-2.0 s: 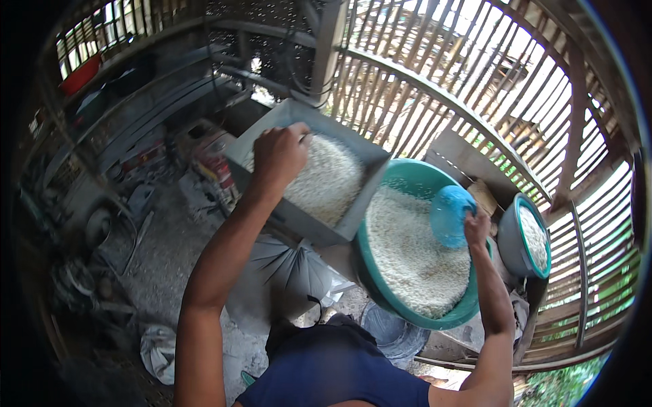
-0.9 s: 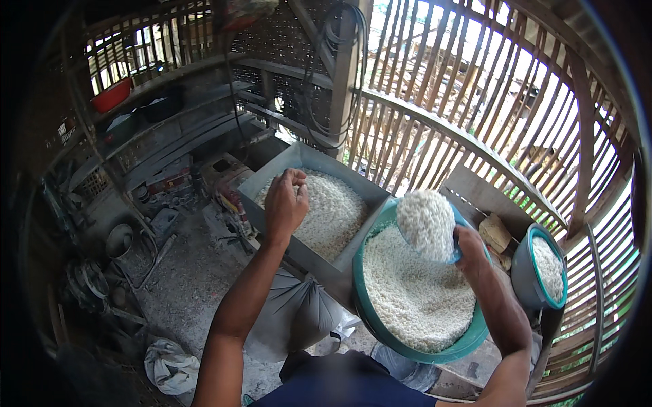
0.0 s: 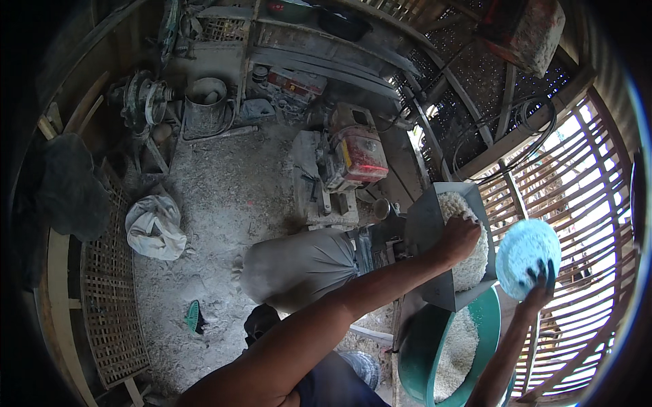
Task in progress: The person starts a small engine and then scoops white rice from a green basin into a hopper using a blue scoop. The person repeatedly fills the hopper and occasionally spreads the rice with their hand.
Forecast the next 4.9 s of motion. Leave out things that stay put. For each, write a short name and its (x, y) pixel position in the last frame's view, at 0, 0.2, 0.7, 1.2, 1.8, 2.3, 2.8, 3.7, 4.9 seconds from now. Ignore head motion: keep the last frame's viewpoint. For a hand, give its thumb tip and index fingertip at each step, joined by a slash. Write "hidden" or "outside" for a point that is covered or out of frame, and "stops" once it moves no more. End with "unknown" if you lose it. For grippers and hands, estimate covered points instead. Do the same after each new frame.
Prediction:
blue plastic scoop: (528, 258) (531, 300) (457, 362) (461, 371) (453, 385) (442, 364) (443, 359) stops
left hand: (470, 239)/(469, 237) (475, 241)/(473, 238) (497, 227)/(499, 242) (492, 280)/(495, 273) (480, 294)/(483, 288) (472, 274)/(472, 274) (443, 228)/(439, 227) (390, 275)/(396, 255) (381, 271)/(383, 263)
right hand: (543, 275)/(551, 260) (543, 316)/(550, 302) (464, 364)/(470, 352) (466, 370)/(467, 367) (460, 378)/(461, 375) (453, 370)/(456, 367) (449, 365)/(453, 364) stops

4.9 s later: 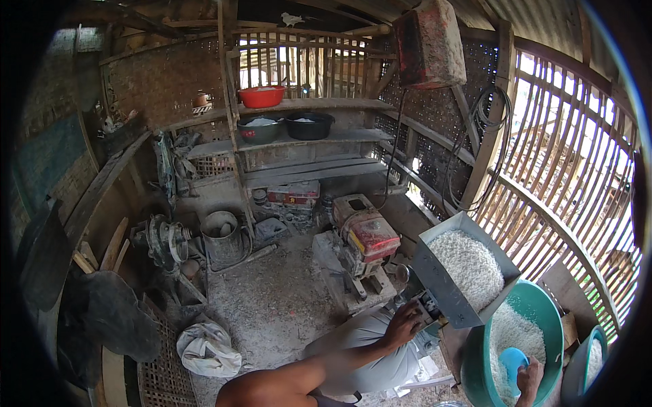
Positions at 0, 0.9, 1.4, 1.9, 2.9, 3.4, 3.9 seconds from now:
blue plastic scoop: (513, 366) (508, 361) (508, 360) (508, 359) (502, 343) hidden hidden
left hand: (419, 324)/(418, 317) (509, 372)/(508, 369) (507, 363)/(503, 357) (505, 363)/(499, 358) (490, 340)/(492, 332) unknown

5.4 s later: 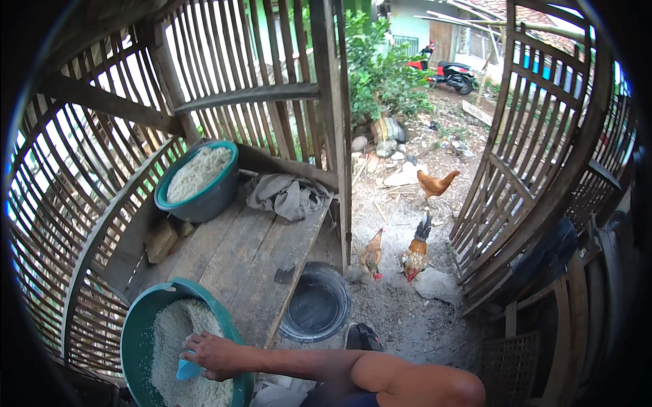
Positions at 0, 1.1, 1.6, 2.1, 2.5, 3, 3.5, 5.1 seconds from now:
blue plastic scoop: (188, 366) (185, 368) (184, 370) (184, 375) (185, 376) (185, 376) (187, 375) (197, 385)
left hand: (174, 406)/(180, 406) (173, 403)/(176, 401) (168, 404)/(169, 401) (168, 404)/(167, 400) (172, 405)/(169, 402) (174, 406)/(170, 402) (177, 406)/(172, 401) outside
right hand: (209, 376)/(184, 356) (209, 369)/(184, 356) (195, 365)/(187, 362) (194, 368)/(185, 365) (196, 369)/(186, 367) (198, 369)/(188, 366) (200, 371)/(189, 366) (200, 371)/(193, 369)

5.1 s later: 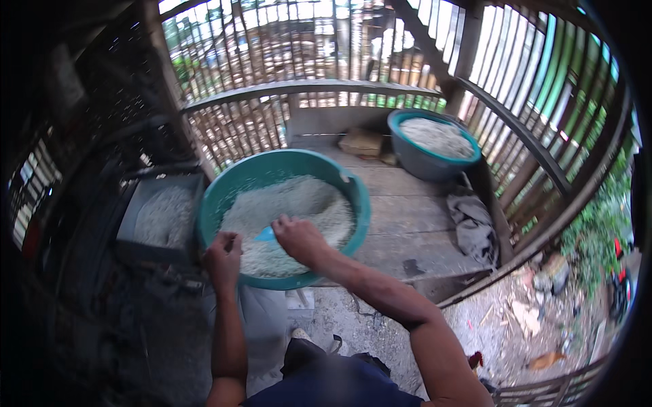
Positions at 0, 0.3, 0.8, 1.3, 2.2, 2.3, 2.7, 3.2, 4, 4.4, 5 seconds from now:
blue plastic scoop: (267, 234) (273, 169) (319, 174) (341, 200) (322, 221) (322, 219) (287, 182) (163, 151) (318, 191) (285, 231) (303, 207)
left hand: (238, 234)/(235, 236) (244, 239)/(242, 244) (253, 249)/(249, 254) (260, 264)/(253, 269) (233, 258)/(229, 253) (229, 262)/(226, 258) (208, 260)/(203, 259) (189, 272)/(185, 271) (241, 238)/(234, 244) (243, 235)/(239, 240) (210, 230)/(206, 227)
right hand: (284, 232)/(282, 225) (291, 169)/(284, 162) (327, 175)/(327, 174) (345, 180)/(346, 180) (322, 212)/(322, 215) (323, 211)/(322, 214) (288, 172)/(287, 179) (175, 134)/(166, 130) (327, 172)/(325, 173) (288, 221)/(288, 226) (308, 201)/(305, 201)

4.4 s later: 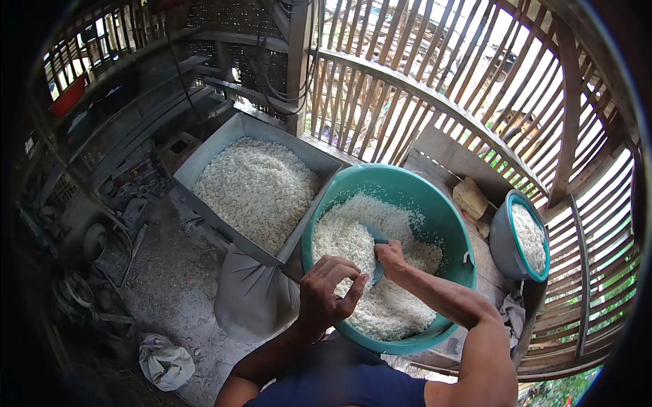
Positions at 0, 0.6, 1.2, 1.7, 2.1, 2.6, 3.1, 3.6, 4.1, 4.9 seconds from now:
blue plastic scoop: (369, 254) (404, 248) (337, 117) (278, 121) (424, 208) (359, 238) (383, 240) (366, 144) (269, 115) (420, 276)
left hand: (362, 277)/(355, 280) (335, 261)/(332, 256) (259, 254)/(257, 248) (297, 266)/(295, 259) (354, 274)/(356, 267) (354, 267)/(355, 261) (354, 266)/(353, 261) (315, 258)/(312, 253) (309, 271)/(305, 266) (372, 282)/(368, 276)
right hand: (378, 248)/(374, 251) (413, 246)/(410, 243) (357, 114)/(347, 109) (313, 104)/(293, 85) (443, 198)/(438, 185) (373, 234)/(369, 236) (391, 234)/(385, 231) (389, 140)/(380, 138) (302, 96)/(281, 72) (439, 287)/(433, 266)

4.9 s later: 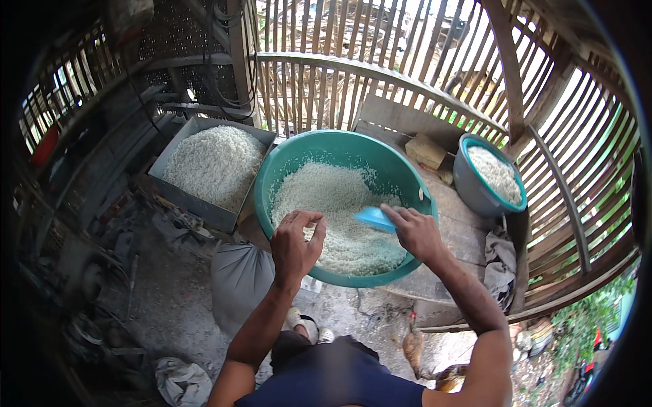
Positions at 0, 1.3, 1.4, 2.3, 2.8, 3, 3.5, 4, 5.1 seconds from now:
blue plastic scoop: (377, 219) (390, 216) stops
left hand: (322, 223)/(317, 219) (351, 219)/(341, 204) (346, 221)/(335, 207) (340, 218)/(329, 202) stops
right hand: (400, 227)/(386, 206) (412, 213)/(404, 194) (412, 212)/(404, 195) (408, 214)/(400, 198) stops

